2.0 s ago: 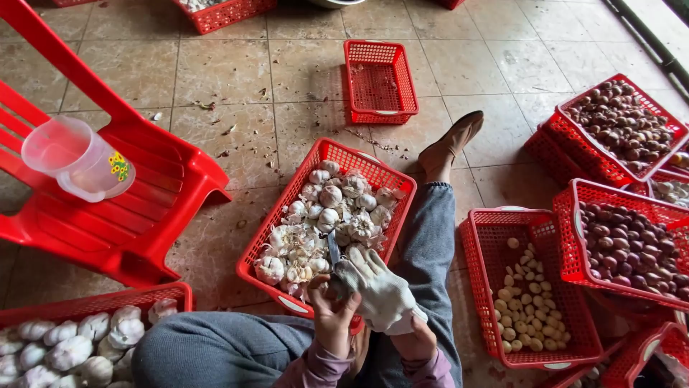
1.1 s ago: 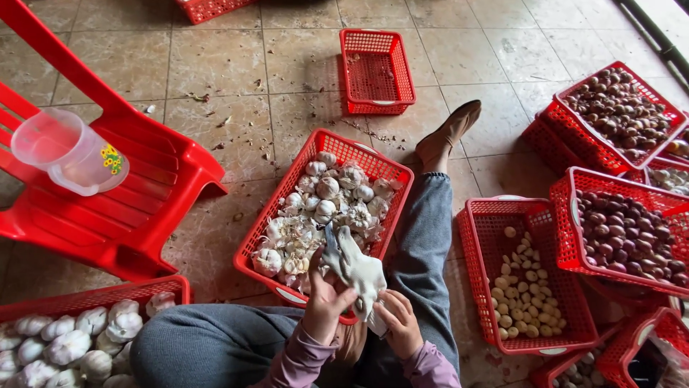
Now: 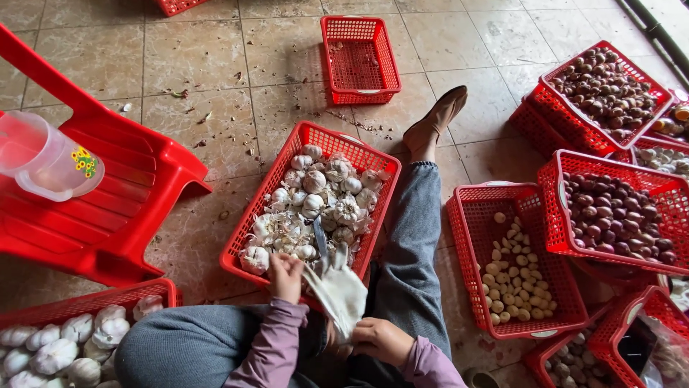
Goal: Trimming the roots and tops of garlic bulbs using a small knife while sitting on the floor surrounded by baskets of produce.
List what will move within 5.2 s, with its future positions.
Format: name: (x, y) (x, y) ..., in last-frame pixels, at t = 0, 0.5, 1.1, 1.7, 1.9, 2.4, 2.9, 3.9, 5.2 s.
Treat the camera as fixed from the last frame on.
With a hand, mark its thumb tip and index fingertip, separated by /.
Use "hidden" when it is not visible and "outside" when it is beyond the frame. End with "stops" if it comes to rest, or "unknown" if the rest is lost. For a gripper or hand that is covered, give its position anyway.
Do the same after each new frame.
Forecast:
small green-handled knife: (322, 246) (322, 246) (322, 246) (322, 246) (322, 246) (322, 246) (322, 246) hidden (347, 298)
left hand: (301, 262)/(289, 257) (332, 305)/(330, 293) (293, 298)/(302, 285) (313, 366)/(315, 355) (317, 376)/(320, 361) (302, 345)/(312, 325) (281, 247)/(304, 223) (326, 279)/(332, 223) (351, 285)/(359, 271)
right hand: (354, 353)/(346, 342) (327, 284)/(327, 278) (300, 302)/(304, 289) (305, 324)/(299, 322) (301, 333)/(290, 326) (293, 335)/(287, 332) (304, 340)/(296, 338) (348, 294)/(346, 290) (382, 244)/(367, 245)

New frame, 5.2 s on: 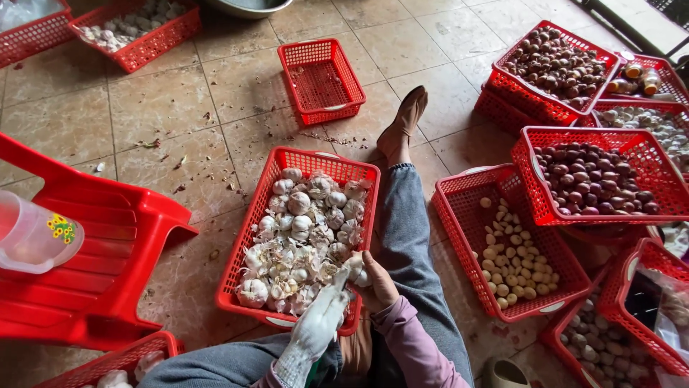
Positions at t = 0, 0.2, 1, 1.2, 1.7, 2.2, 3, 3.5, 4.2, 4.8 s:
small green-handled knife: (336, 313) (340, 309) (327, 325) (326, 324) (311, 337) (327, 309) (320, 324) (312, 326) (305, 320) (282, 315)
red basket of peeled garlic cloves: (508, 241) (508, 241) (508, 241) (508, 241) (508, 241) (508, 241) (508, 241) (508, 241) (509, 239) (487, 264)
white garlic bulb: (357, 272) (354, 271) (356, 284) (348, 281) (336, 307) stops
left hand: (343, 299)/(350, 284) (354, 313)/(351, 268) (350, 311)/(348, 272) (343, 302)/(341, 266) (307, 283)/(319, 286) (340, 304)/(335, 268) (337, 293)/(338, 268) (318, 283)/(313, 253) (301, 328)/(297, 294) (282, 291)/(273, 261)
right hand: (369, 253)/(355, 258) (371, 256)/(353, 256) (365, 261)/(351, 269) (361, 264)/(353, 264) (338, 278)/(335, 256) (354, 270)/(345, 268) (340, 280)/(339, 268) (358, 270)/(349, 258) (434, 249)/(456, 228) (365, 268)/(361, 246)

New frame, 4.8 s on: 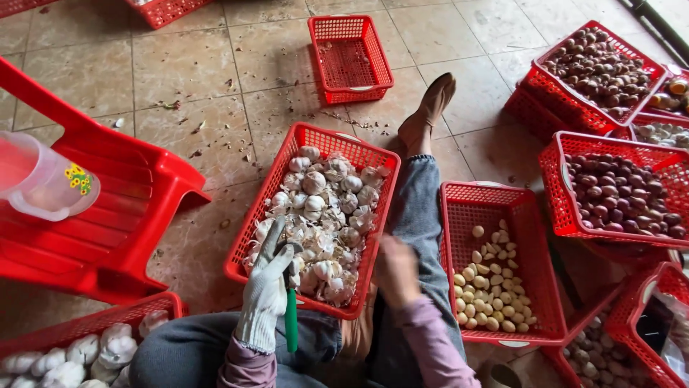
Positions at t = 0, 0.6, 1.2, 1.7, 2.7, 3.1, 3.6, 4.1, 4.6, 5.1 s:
small green-handled knife: (291, 293) (313, 315) (331, 321) (321, 321) (328, 319) (335, 317) (331, 317) (339, 324) (331, 312) (334, 323)
white garlic bulb: (337, 289) (356, 260) (355, 260) (359, 267) (364, 270) (355, 270) (365, 265) (360, 267) (357, 260) (358, 261)
left hand: (294, 270)/(287, 239) (343, 299)/(337, 246) (342, 280)/(340, 249) (346, 293)/(345, 249) (351, 301)/(354, 263) (330, 274)/(339, 281) (355, 301)/(356, 259) (345, 280)/(351, 259) (353, 298)/(352, 249) (354, 293)/(349, 257)
right hand: (376, 257)/(375, 234) (368, 252)/(353, 234) (370, 247)/(357, 236) (366, 246)/(351, 245) (368, 244)/(349, 251) (367, 256)/(358, 251) (375, 241)/(356, 254) (369, 247)/(359, 246) (369, 243)/(347, 246) (368, 245)/(354, 247)

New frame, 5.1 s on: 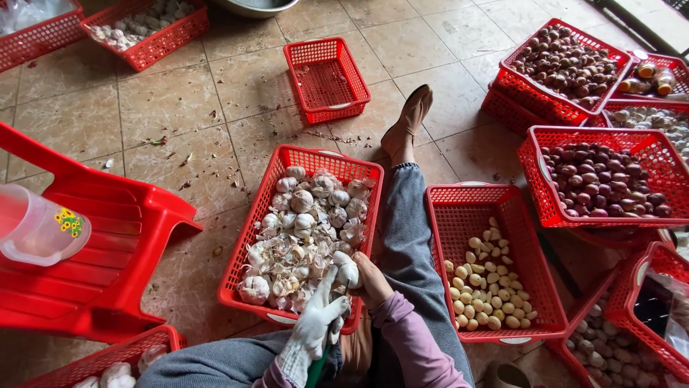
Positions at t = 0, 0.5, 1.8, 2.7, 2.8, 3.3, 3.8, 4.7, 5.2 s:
small green-handled knife: (327, 334) (326, 325) (318, 327) (318, 328) (319, 332) (319, 332) (318, 321) stops
left hand: (344, 302)/(337, 267) (314, 279)/(323, 284) (333, 296)/(330, 260) (325, 286)/(318, 253) (334, 293)/(325, 252) (332, 294)/(329, 261) (300, 274)/(314, 279) (309, 281)/(309, 264) (320, 281)/(325, 267)
right hand: (356, 253)/(343, 257) (354, 256)/(341, 258) (351, 268)/(338, 254) (351, 269)/(344, 254) (352, 271)/(342, 256) (350, 273)/(339, 263) (346, 272)/(339, 259) (341, 275)/(335, 261) (337, 277)/(337, 267)

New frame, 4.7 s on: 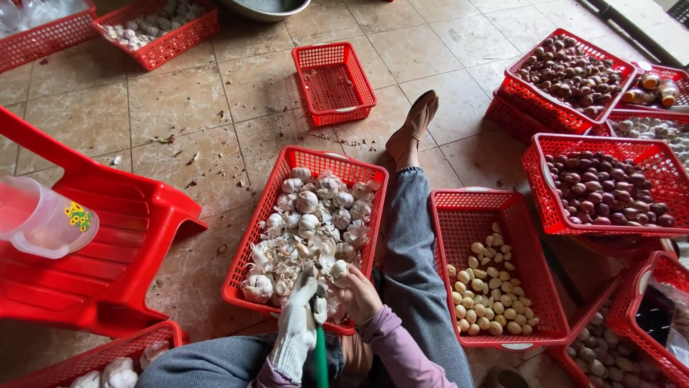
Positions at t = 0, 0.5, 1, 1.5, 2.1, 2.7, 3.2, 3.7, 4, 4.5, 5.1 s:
left hand: (311, 281)/(311, 264) (322, 282)/(327, 268) (292, 273)/(306, 276) (311, 274)/(317, 274) (331, 290)/(315, 255) (313, 277)/(293, 253) (329, 285)/(327, 264) (334, 295)/(337, 272) (320, 285)/(309, 252) (330, 288)/(325, 263) (336, 291)/(329, 266)
right hand: (343, 276)/(337, 263) (338, 278)/(339, 269) (344, 271)/(345, 263) (336, 281)/(338, 270) (335, 280)/(333, 266) (347, 273)/(350, 263) (341, 284)/(344, 277) (345, 281)/(340, 275) (352, 274)/(340, 260) stops

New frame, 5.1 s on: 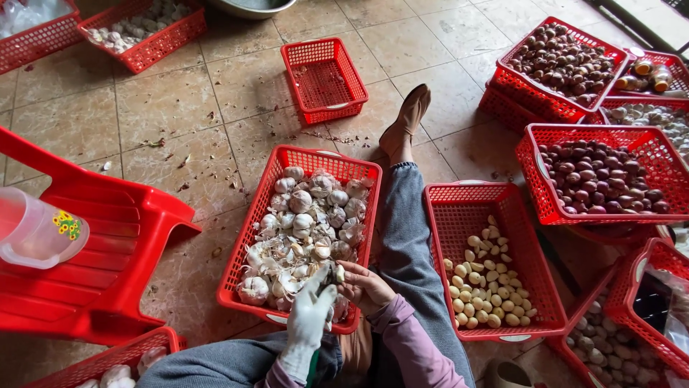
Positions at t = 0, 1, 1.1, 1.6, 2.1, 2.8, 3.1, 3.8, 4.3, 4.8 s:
small green-handled knife: (322, 327) (318, 324) (320, 323) (310, 332) (292, 316) (289, 318) (307, 326) (315, 322) (328, 307) (314, 326)
unpeeled garlic clove: hidden hidden hidden hidden hidden hidden (323, 259) (335, 267) (344, 275) (340, 269)
left hand: (333, 290)/(325, 265) (333, 296)/(330, 264) (332, 297)/(333, 268) (316, 285)/(315, 262) (286, 272)/(285, 253) (286, 276)/(275, 249) (320, 288)/(312, 251) (333, 298)/(326, 260) (343, 300)/(340, 270) (334, 292)/(323, 255)
right hand: (348, 277)/(338, 263) (347, 274)/(340, 266) (348, 275)/(340, 266) (356, 270)/(344, 256) (366, 254)/(359, 247) (316, 254)/(313, 246) (335, 262)/(328, 253) (343, 270)/(332, 253) (347, 267)/(343, 269) (350, 268)/(337, 265)

